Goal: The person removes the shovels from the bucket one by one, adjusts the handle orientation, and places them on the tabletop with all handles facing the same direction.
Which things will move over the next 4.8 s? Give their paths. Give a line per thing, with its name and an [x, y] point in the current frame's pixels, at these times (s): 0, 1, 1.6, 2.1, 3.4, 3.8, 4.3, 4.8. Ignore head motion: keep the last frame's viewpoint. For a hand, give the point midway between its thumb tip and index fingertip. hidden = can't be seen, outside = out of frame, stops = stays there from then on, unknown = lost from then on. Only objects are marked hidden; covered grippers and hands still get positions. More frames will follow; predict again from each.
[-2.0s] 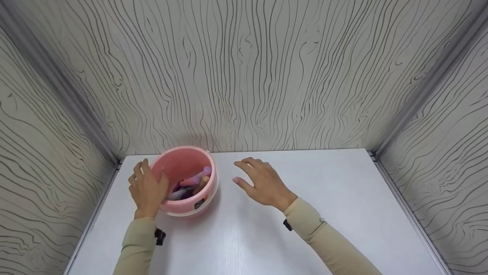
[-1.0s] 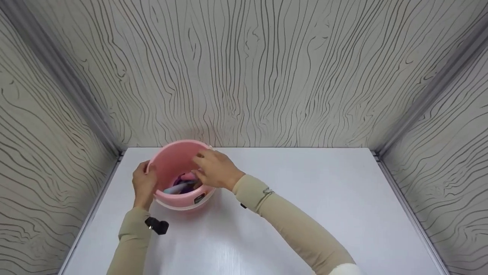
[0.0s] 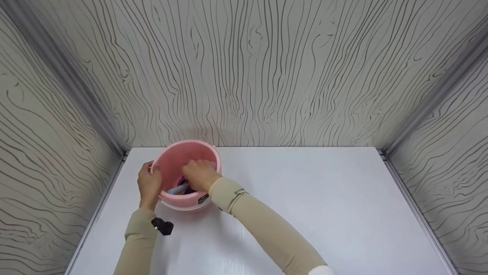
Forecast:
purple shovel with pink handle: hidden hidden hidden hidden [199, 156] [207, 153] [228, 150] [238, 155]
right hand: [193, 185] [194, 185] [195, 184] [195, 178] [212, 166] [220, 165] [238, 164] [246, 170]

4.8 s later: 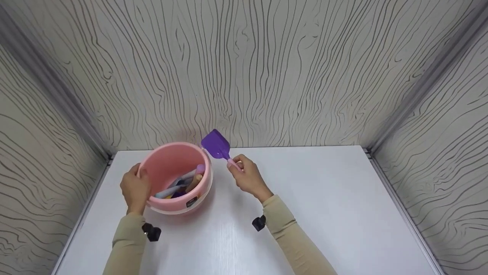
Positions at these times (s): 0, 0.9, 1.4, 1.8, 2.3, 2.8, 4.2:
purple shovel with pink handle: [226, 157] [231, 177] [232, 185] [230, 191] [229, 195] [228, 196] [219, 190]
right hand: [235, 171] [238, 188] [237, 196] [237, 200] [236, 204] [235, 208] [227, 173]

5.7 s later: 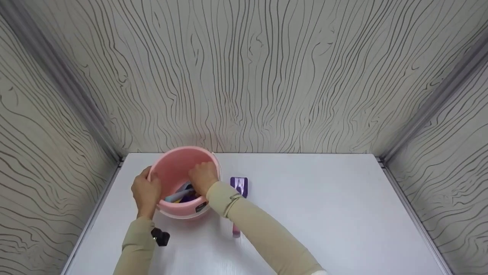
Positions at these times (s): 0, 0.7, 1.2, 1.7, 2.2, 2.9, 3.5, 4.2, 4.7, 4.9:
light blue shovel with rounded blade: hidden hidden hidden hidden [183, 183] [189, 172] [201, 166] [220, 165] [235, 167] [243, 169]
right hand: [204, 187] [204, 185] [201, 187] [200, 184] [200, 187] [199, 176] [215, 176] [231, 177] [243, 180] [249, 181]

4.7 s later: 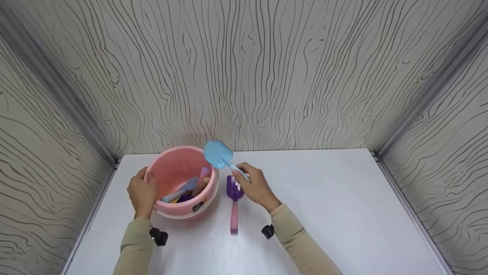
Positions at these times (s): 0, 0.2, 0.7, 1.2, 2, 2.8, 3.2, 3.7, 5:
light blue shovel with rounded blade: [231, 166] [239, 167] [253, 176] [261, 188] [262, 198] [258, 198] stops
right hand: [239, 178] [245, 178] [258, 188] [267, 198] [267, 208] [263, 208] [263, 211] [263, 213] [222, 175]

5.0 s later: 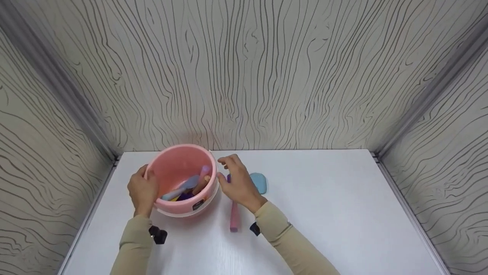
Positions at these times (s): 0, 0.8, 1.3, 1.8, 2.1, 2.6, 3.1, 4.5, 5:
light blue pointed trowel: [181, 189] [176, 192] [186, 183] hidden hidden hidden hidden [221, 155] [257, 160]
right hand: [223, 174] [177, 197] [164, 205] [177, 202] [188, 197] [192, 190] [191, 186] [231, 169] [263, 175]

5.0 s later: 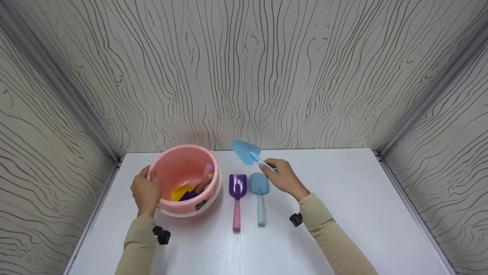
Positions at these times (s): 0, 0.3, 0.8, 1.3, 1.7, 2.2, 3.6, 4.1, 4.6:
light blue pointed trowel: [258, 160] [269, 166] [278, 176] [286, 182] [285, 188] [283, 194] [281, 195] [282, 189] [282, 189]
right hand: [265, 174] [274, 178] [283, 188] [289, 194] [289, 197] [287, 202] [285, 199] [262, 181] [219, 176]

